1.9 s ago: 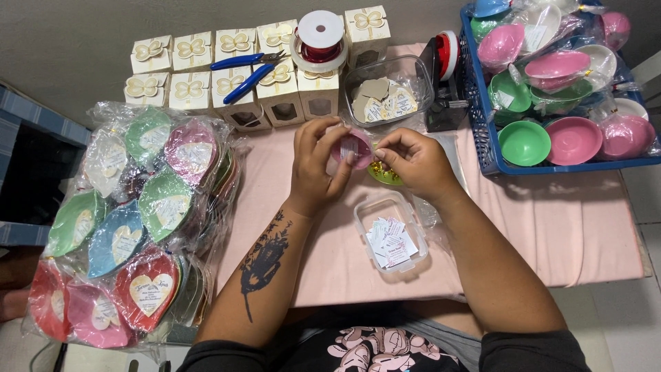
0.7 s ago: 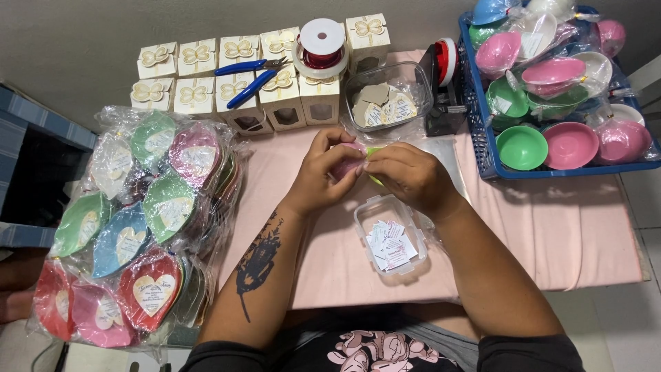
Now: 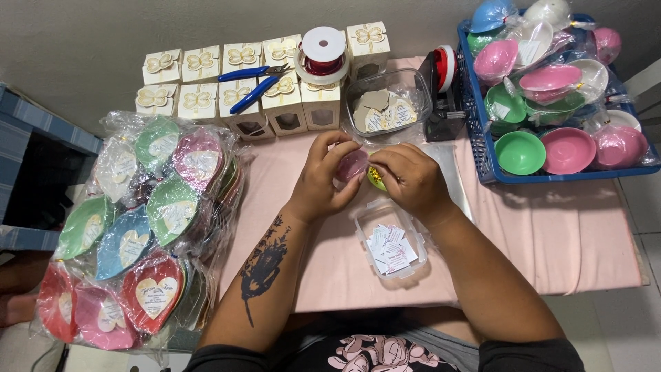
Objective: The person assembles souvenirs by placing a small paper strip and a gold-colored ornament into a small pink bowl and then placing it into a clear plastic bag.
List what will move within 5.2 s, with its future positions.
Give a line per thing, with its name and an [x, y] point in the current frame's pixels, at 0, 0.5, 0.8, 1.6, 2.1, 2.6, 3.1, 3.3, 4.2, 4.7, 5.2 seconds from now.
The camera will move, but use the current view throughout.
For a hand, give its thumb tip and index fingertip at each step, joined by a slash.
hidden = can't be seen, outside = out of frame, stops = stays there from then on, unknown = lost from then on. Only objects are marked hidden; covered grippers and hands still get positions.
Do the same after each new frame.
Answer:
small pink bowl in clear plastic bag: [351, 165] [356, 165] [354, 168] [346, 171] [341, 184] [342, 190] stops
left hand: [364, 173]/[358, 146] [362, 171]/[365, 146] [366, 171]/[359, 154] [364, 182]/[364, 141] [361, 191]/[354, 174] [360, 191]/[361, 179] [361, 190]/[362, 184] [355, 179]/[356, 176] stops
right hand: [374, 162]/[368, 162] [373, 162]/[369, 162] [374, 163]/[368, 161] [369, 173]/[363, 174] [363, 176]/[360, 178] [362, 176]/[360, 174] [365, 171]/[363, 173] [383, 151]/[378, 148] [377, 181]/[378, 178] [390, 168]/[387, 167] [383, 169]/[380, 168]

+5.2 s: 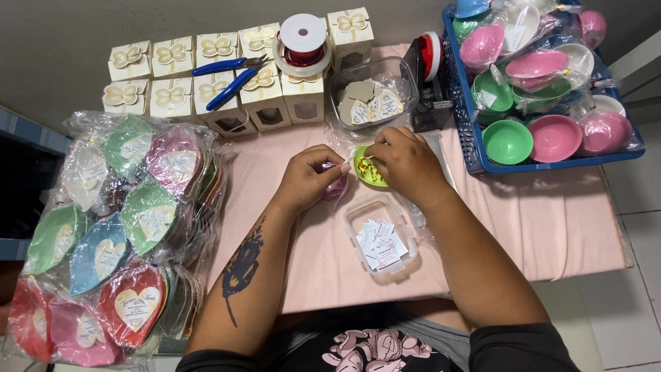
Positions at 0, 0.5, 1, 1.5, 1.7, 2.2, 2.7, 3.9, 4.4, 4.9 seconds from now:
gold twist tie: hidden hidden hidden [359, 153] [356, 160] [353, 164] [353, 169] hidden hidden hidden
left hand: [348, 170]/[348, 168] [350, 172]/[349, 169] [349, 171]/[349, 169] [348, 167]/[348, 166] [348, 168]/[348, 166] [351, 168]/[351, 163] [351, 175]/[350, 168] [355, 181]/[353, 176] [356, 180]/[353, 176] [358, 171]/[354, 168]
right hand: [376, 160]/[373, 159] [369, 162]/[372, 163] [373, 162]/[373, 158] [366, 159]/[360, 149] [363, 166]/[359, 156] [357, 173]/[355, 162] [355, 177]/[354, 169] [353, 186]/[353, 182] [354, 184]/[358, 181] [352, 175]/[352, 167]

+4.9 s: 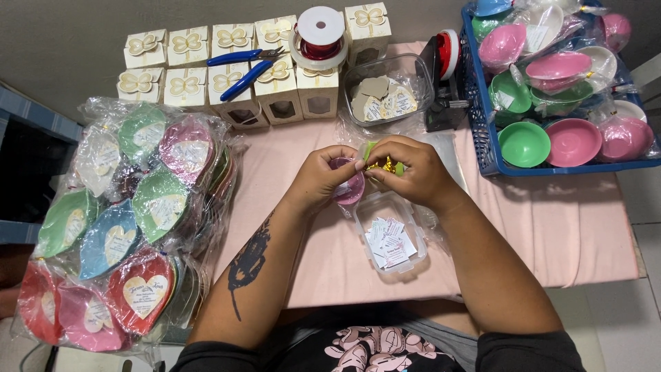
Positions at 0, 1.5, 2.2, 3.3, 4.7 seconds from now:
small pink bowl in clear plastic bag: [347, 185] [348, 168] [341, 191] [353, 177] [354, 179]
right hand: [365, 171]/[365, 163] [371, 158]/[372, 154] [369, 185]/[369, 182] [368, 162]/[371, 160] [374, 162]/[376, 158]

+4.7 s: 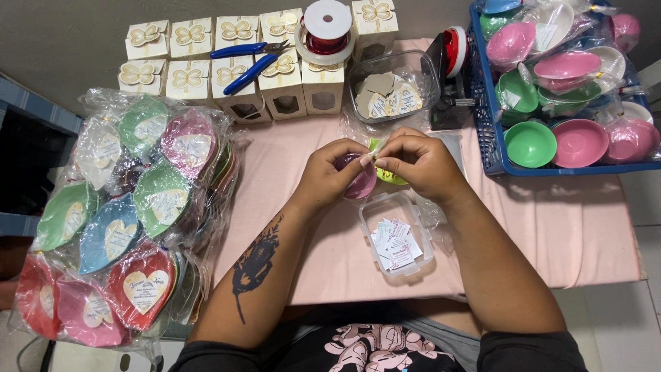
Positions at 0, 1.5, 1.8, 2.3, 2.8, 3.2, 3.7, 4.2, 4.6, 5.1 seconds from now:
right hand: [377, 162]/[380, 158] [374, 158]/[376, 152] [374, 156]/[378, 152] [377, 152]/[384, 149] [373, 154]/[380, 153] [373, 156]/[380, 152] [373, 157]/[374, 150] [373, 154]/[372, 149] [372, 153]/[374, 141] [375, 153]/[377, 143]

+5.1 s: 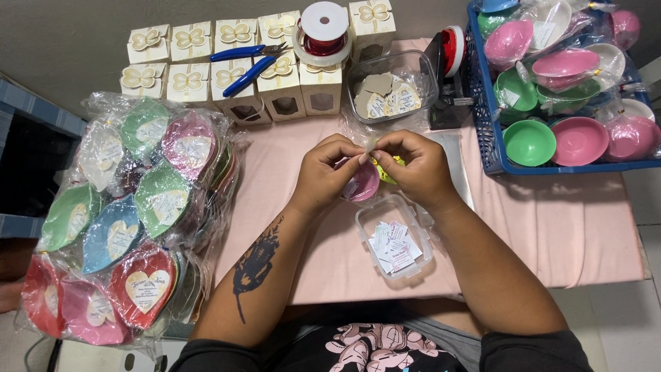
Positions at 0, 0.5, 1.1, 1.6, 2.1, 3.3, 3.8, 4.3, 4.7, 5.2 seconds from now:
small pink bowl in clear plastic bag: [360, 180] hidden hidden hidden hidden [359, 179] [359, 180] [363, 159] [353, 169] [373, 136]
left hand: [365, 159]/[366, 152] [361, 157]/[364, 154] [359, 149]/[362, 152] [360, 149]/[363, 153] [357, 150]/[363, 155] [362, 157]/[366, 152] [359, 157]/[357, 142] [348, 150]/[347, 127] [332, 142]/[345, 143] [320, 134]/[335, 123]
right hand: [375, 153]/[376, 144] [375, 155]/[369, 148] [376, 153]/[371, 151] [376, 151]/[370, 150] [375, 153]/[372, 152] [375, 153]/[375, 148] [369, 158]/[369, 155] [390, 142]/[391, 143] [380, 164]/[377, 160] [394, 139]/[391, 146]

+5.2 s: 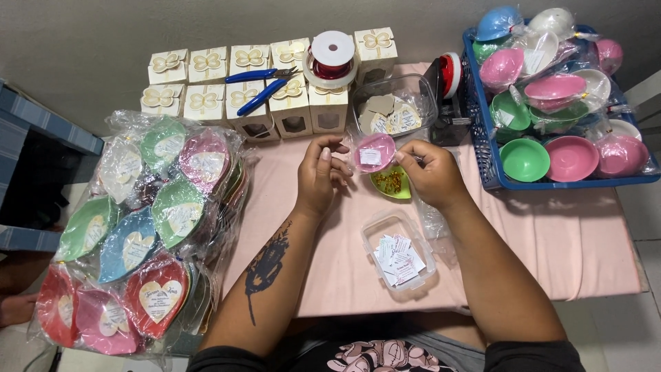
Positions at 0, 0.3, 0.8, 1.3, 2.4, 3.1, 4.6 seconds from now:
left hand: [325, 150]/[339, 140] [342, 157]/[345, 147] [329, 155]/[338, 151] [330, 164]/[348, 161] [345, 166]/[353, 148] [342, 164]/[351, 145] [340, 161]/[350, 144]
right hand: [395, 155]/[392, 162] [389, 159]/[388, 165] [405, 142]/[401, 138] [404, 148]/[401, 149] [402, 144]/[399, 142] stops

